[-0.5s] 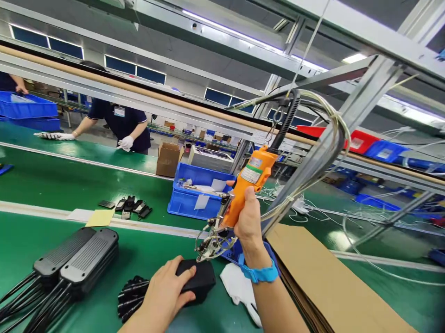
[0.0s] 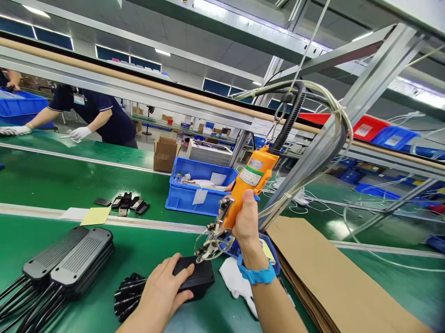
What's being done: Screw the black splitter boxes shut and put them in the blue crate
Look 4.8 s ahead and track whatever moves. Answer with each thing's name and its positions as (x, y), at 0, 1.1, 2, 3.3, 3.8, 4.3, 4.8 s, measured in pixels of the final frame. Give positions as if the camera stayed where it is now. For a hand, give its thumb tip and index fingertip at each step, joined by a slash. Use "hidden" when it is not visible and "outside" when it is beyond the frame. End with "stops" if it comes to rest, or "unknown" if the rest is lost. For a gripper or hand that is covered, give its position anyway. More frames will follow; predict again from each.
orange electric screwdriver: (249, 183) (269, 190) (279, 208) (207, 182) (271, 158) (255, 171) (235, 190)
right hand: (249, 188)/(228, 189) (271, 197)/(242, 187) (276, 226)/(247, 213) (197, 194)/(187, 198) (268, 176)/(229, 169) (245, 188)/(217, 181) (208, 206)/(203, 204)

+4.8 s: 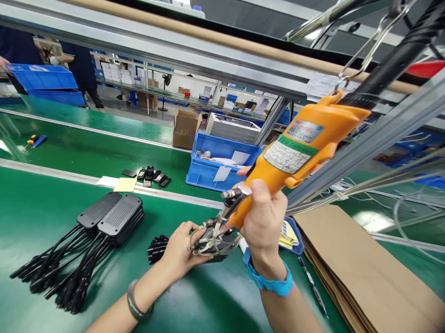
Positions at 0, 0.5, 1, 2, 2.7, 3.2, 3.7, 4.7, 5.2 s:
orange electric screwdriver: (285, 162) (306, 178) (347, 151) (330, 193) (290, 166) hidden hidden (251, 164) (277, 168)
black splitter box with cables: (212, 240) (211, 236) (181, 208) stops
left hand: (209, 256)/(208, 234) (205, 251)/(203, 224) (193, 233)/(197, 219) (201, 256)/(210, 237) (198, 259)/(210, 238) (214, 266)/(212, 241) (205, 261)/(210, 238) (203, 260)/(210, 238) (203, 259)/(200, 235)
right hand: (247, 179)/(238, 177) (247, 193)/(253, 185) (336, 165)/(289, 161) (322, 203)/(285, 187) (285, 172)/(259, 168) unknown

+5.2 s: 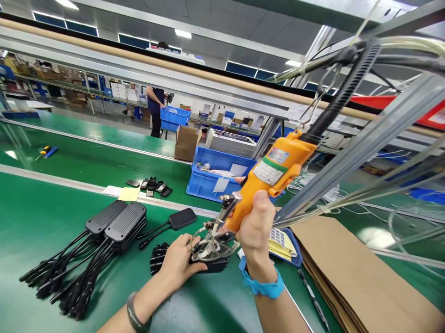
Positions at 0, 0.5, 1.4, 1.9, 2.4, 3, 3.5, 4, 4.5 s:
orange electric screwdriver: (265, 179) (251, 193) (293, 186) (290, 202) (338, 178) (273, 187) (263, 181) (251, 175) (234, 179)
black splitter box with cables: (208, 253) (207, 253) (185, 214) stops
black splitter box with cables: hidden hidden (207, 254) (207, 253) (210, 253) (209, 255) (210, 255) (216, 252) (215, 253)
left hand: (203, 268)/(200, 244) (203, 267)/(203, 250) (202, 266)/(204, 243) (199, 272)/(208, 251) (199, 270)/(210, 250) (200, 276)/(211, 252) (202, 278)/(211, 250) (208, 268)/(216, 249) (208, 269)/(216, 250)
right hand: (260, 188)/(237, 182) (219, 207)/(222, 204) (259, 197)/(261, 190) (255, 211)/(259, 211) (322, 195)/(285, 182) (268, 195)/(251, 195) unknown

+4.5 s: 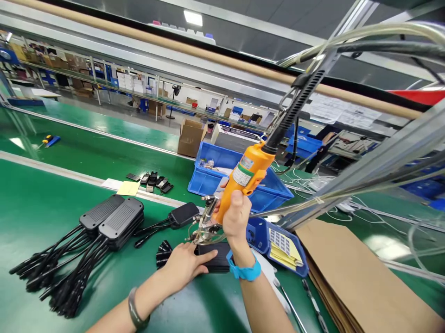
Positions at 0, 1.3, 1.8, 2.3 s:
orange electric screwdriver: (240, 180) (263, 205) (399, 202) (368, 193)
black splitter box with cables: (213, 255) (209, 254) (205, 238) (210, 250)
left hand: (205, 271)/(215, 252) (209, 268)/(208, 249) (194, 249)/(203, 236) (191, 257)/(206, 256)
right hand: (237, 187)/(222, 187) (228, 215)/(233, 215) (314, 218)/(320, 211) (308, 213)/(311, 209)

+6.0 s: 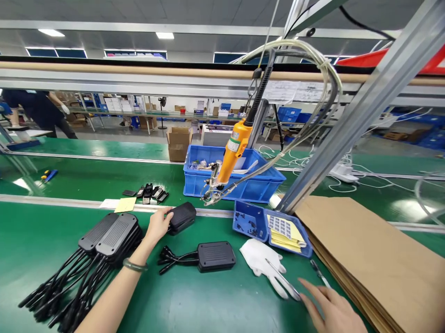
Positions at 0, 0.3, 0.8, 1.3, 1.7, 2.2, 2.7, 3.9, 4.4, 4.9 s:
orange electric screwdriver: (233, 150) (233, 150) (250, 161) (255, 177) (258, 184) (288, 157) (251, 182) (220, 175) (204, 178) (259, 157)
black splitter box with cables: (216, 253) (216, 253) (215, 253) (216, 254) (216, 255) (205, 243) (204, 244) (209, 247) stops
left hand: (169, 211)/(173, 207) (195, 253)/(198, 233) (205, 272)/(212, 250) (206, 272)/(213, 250) (206, 273)/(212, 250) (198, 261)/(202, 239) (199, 261)/(202, 240) (204, 264)/(211, 244) (205, 264)/(211, 244) (207, 265)/(204, 243)
right hand: (296, 283)/(293, 272) (242, 207)/(249, 187) (240, 171)/(231, 167) (251, 183)/(237, 184) (254, 194)/(239, 191) (286, 168)/(255, 165) (248, 190)/(235, 189) (218, 180)/(208, 179) (200, 184)/(196, 188) (254, 171)/(229, 174)

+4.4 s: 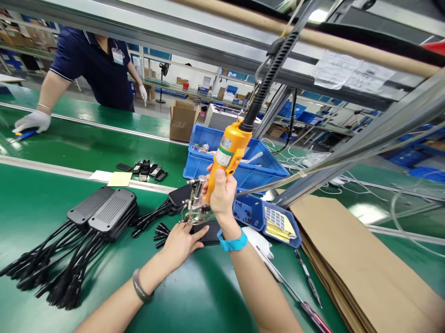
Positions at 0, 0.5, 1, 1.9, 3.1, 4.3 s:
orange electric screwdriver: (224, 161) (320, 143) (255, 177) (352, 169) (266, 174) (278, 188)
black splitter box with cables: (207, 231) (208, 233) (207, 233) (199, 210) (187, 190) (187, 190)
left hand: (200, 244)/(208, 227) (202, 245)/(200, 225) (204, 247)/(201, 224) (192, 219)/(190, 203) (198, 245)/(207, 231) (199, 243)/(206, 230)
right hand: (220, 168)/(209, 172) (311, 161)/(265, 160) (249, 185)/(231, 179) (359, 184)/(289, 170) (264, 181)/(245, 180) (274, 194)/(254, 190)

